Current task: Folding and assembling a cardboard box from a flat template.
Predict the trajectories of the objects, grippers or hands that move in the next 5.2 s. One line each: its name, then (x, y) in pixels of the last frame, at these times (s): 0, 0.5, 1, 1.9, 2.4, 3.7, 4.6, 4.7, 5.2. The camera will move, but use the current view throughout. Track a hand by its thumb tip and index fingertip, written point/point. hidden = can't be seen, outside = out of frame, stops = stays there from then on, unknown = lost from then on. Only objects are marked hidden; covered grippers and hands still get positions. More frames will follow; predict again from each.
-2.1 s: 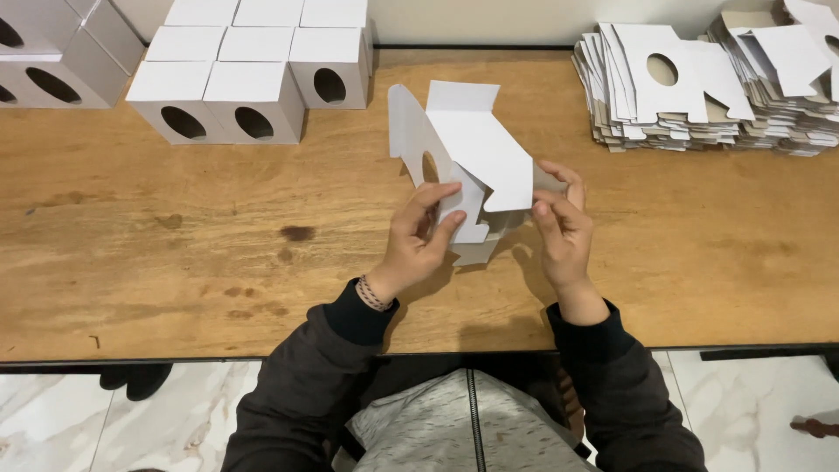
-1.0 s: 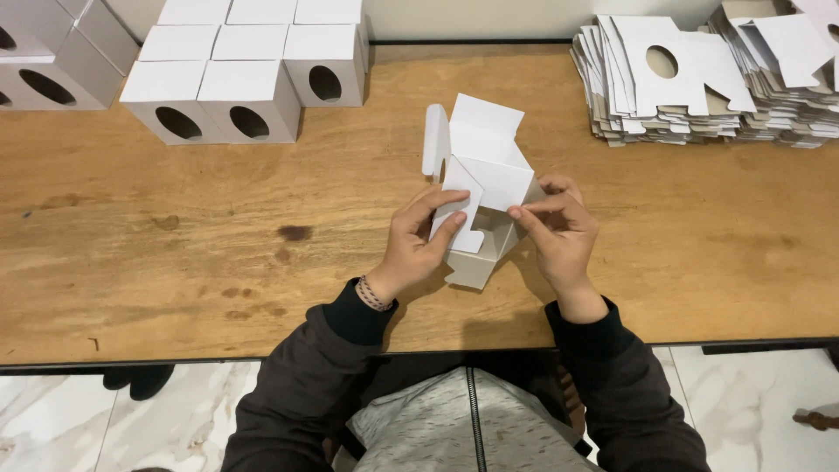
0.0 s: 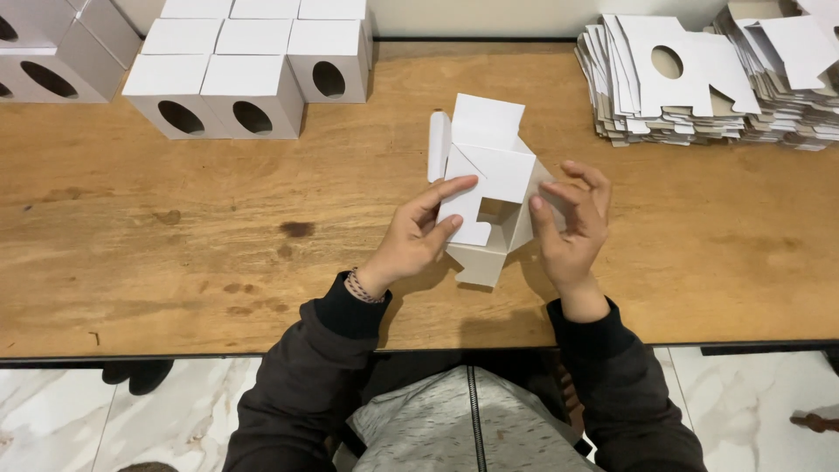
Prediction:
white cardboard box with oval window: (488, 189) (471, 170) (477, 167) (475, 173) (471, 170) (481, 158) (489, 210) (488, 211) (486, 216)
left hand: (459, 216)/(474, 176) (439, 196)/(439, 147) (458, 208)/(463, 162) (455, 214)/(466, 172) (452, 214)/(465, 167) (469, 223)/(439, 150) (459, 263)/(473, 181) (464, 261)/(474, 186) (469, 253)/(472, 184)
right hand: (536, 196)/(545, 183) (491, 247)/(487, 244) (493, 227)/(494, 220) (469, 243)/(475, 213) (475, 241)/(480, 215) (528, 212)/(555, 161) (548, 204)/(549, 197) (548, 207)/(549, 200) (522, 244)/(520, 232)

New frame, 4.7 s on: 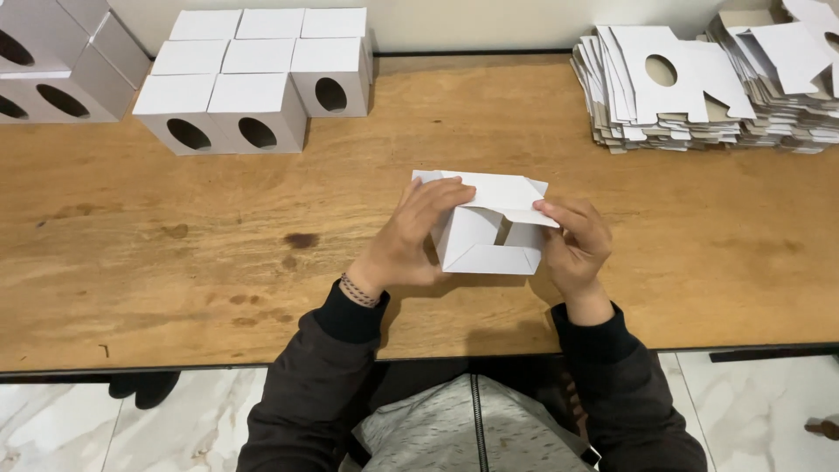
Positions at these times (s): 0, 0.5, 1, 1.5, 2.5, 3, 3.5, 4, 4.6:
white cardboard box with oval window: (485, 220) (483, 225) (476, 222) (472, 222) (468, 181) (472, 171) (471, 174) (483, 177) (486, 189)
left hand: (463, 269)/(471, 196) (468, 262)/(469, 194) (469, 263)/(465, 194) (464, 258)/(465, 195) (443, 206)/(448, 180) (446, 205)/(434, 158) (450, 209)/(443, 172) (465, 218)/(456, 176) (477, 233)/(464, 192)
right hand: (544, 215)/(544, 208) (519, 252)/(517, 240) (500, 233)/(509, 224) (497, 235)/(503, 226) (500, 220)/(522, 183) (482, 235)/(510, 202) (490, 222)/(516, 190) (491, 220)/(524, 201) (518, 204)/(531, 201)

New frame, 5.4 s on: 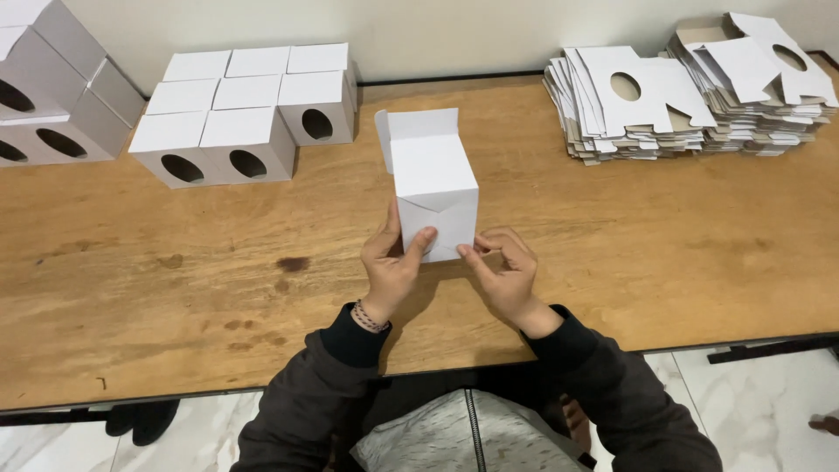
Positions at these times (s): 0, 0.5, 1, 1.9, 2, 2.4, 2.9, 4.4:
white cardboard box with oval window: (435, 187) (438, 193) (473, 201) (449, 237) (447, 240) stops
left hand: (432, 230)/(392, 193) (437, 242)/(400, 205) (445, 261)/(431, 219) (431, 274)/(395, 222) (435, 279)/(400, 222) (435, 289)/(425, 250) (420, 233)/(403, 251) (437, 230)/(403, 205)
right hand: (457, 246)/(471, 241) (461, 247)/(476, 242) (510, 237)/(518, 183) (457, 260)/(505, 212) (470, 258)/(547, 207) (488, 231)/(485, 206) (476, 234)/(498, 245) (478, 207)/(487, 218)

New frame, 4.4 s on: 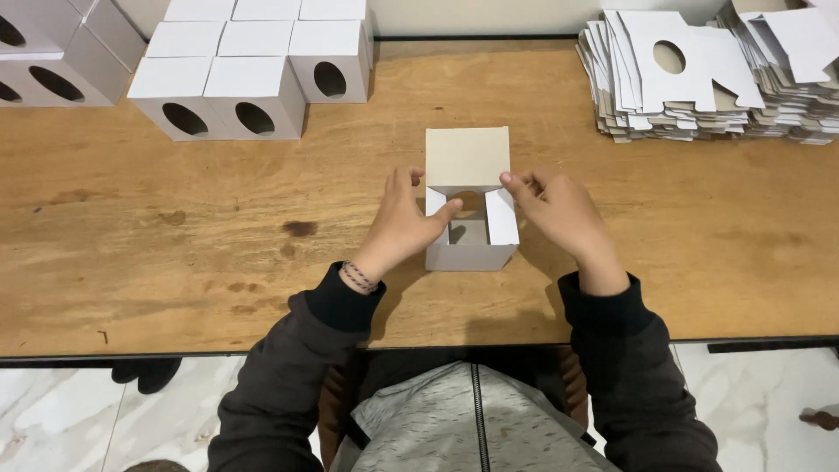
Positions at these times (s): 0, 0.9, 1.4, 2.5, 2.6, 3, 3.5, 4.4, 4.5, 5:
white cardboard box with oval window: (471, 220) (469, 216) (479, 212) (483, 210) (483, 210) (483, 223) (472, 236) (474, 243) stops
left hand: (458, 203)/(422, 173) (452, 176)/(431, 155) (476, 220)/(463, 225) (498, 268)/(421, 198) (496, 269)/(425, 200) (456, 164)/(438, 120) (434, 169)/(450, 153) (475, 199)/(475, 196) stops
right hand: (504, 181)/(511, 194) (504, 180)/(511, 201) (511, 193)/(514, 202) (552, 168)/(553, 154) (558, 168)/(557, 152) (563, 161)/(562, 142) (525, 166)/(508, 162) (485, 197)/(489, 194) (490, 198)/(494, 197) (510, 201)/(515, 197)

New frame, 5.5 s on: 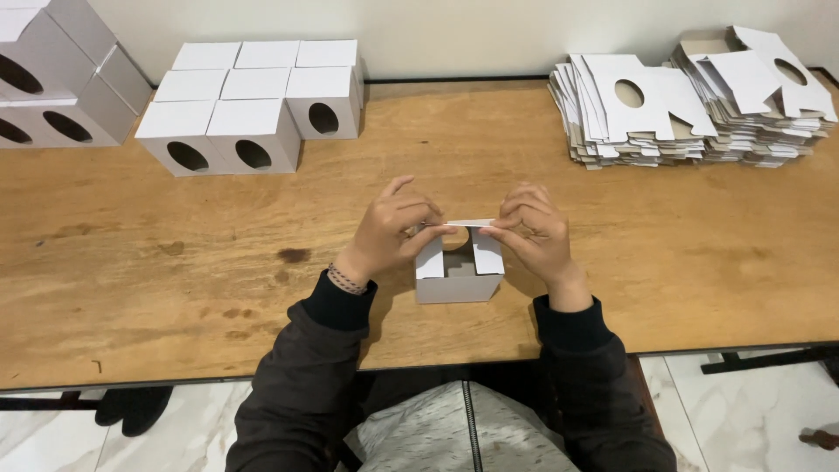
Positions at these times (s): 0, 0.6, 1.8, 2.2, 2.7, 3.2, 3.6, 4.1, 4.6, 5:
white cardboard box with oval window: (459, 260) (434, 262) (423, 256) (422, 250) (428, 245) (432, 235) (439, 238) (425, 213) (408, 229) (423, 227)
left hand: (454, 229)/(439, 231) (443, 220)/(428, 218) (466, 305)/(450, 214) (469, 304)/(447, 225) (467, 302)/(448, 230) (469, 301)/(449, 231) (469, 305)/(449, 234) (470, 275)/(432, 209) (455, 252)/(452, 244) (441, 244)/(433, 244)
right hand: (483, 228)/(493, 226) (493, 224)/(508, 223) (479, 285)/(475, 215) (463, 302)/(455, 239) (462, 300)/(451, 239) (461, 301)/(449, 242) (463, 302)/(450, 225) (468, 282)/(462, 224) (463, 255)/(461, 248) (465, 253)/(475, 255)

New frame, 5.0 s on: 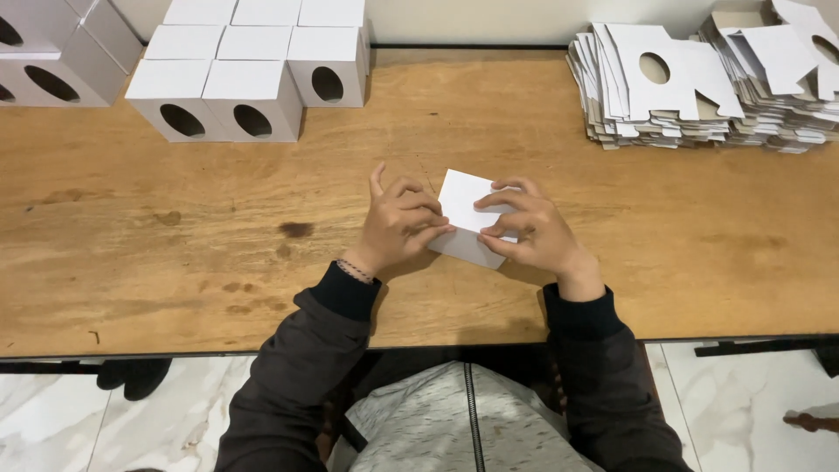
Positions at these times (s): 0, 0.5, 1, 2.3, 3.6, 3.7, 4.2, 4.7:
white cardboard box with oval window: (473, 218) (480, 217) (507, 228) (289, 119) (233, 40) stops
flat white cardboard box template: (671, 75) (671, 75) (671, 75) (671, 75) (671, 75) (671, 75) (671, 75) (402, 63)
left hand: (454, 224)/(445, 224) (438, 198)/(432, 193) (457, 226)/(457, 200) (315, 145)/(301, 135) (331, 114)/(332, 123) (348, 107)/(350, 115) (387, 86)/(371, 87) (384, 86)/(353, 90)
right hand: (479, 235)/(489, 237) (502, 244)/(502, 218) (494, 237)/(489, 196) (370, 159)/(376, 122) (364, 119)/(359, 92) (380, 106)/(373, 79) (472, 87)/(473, 64) (461, 93)/(474, 79)

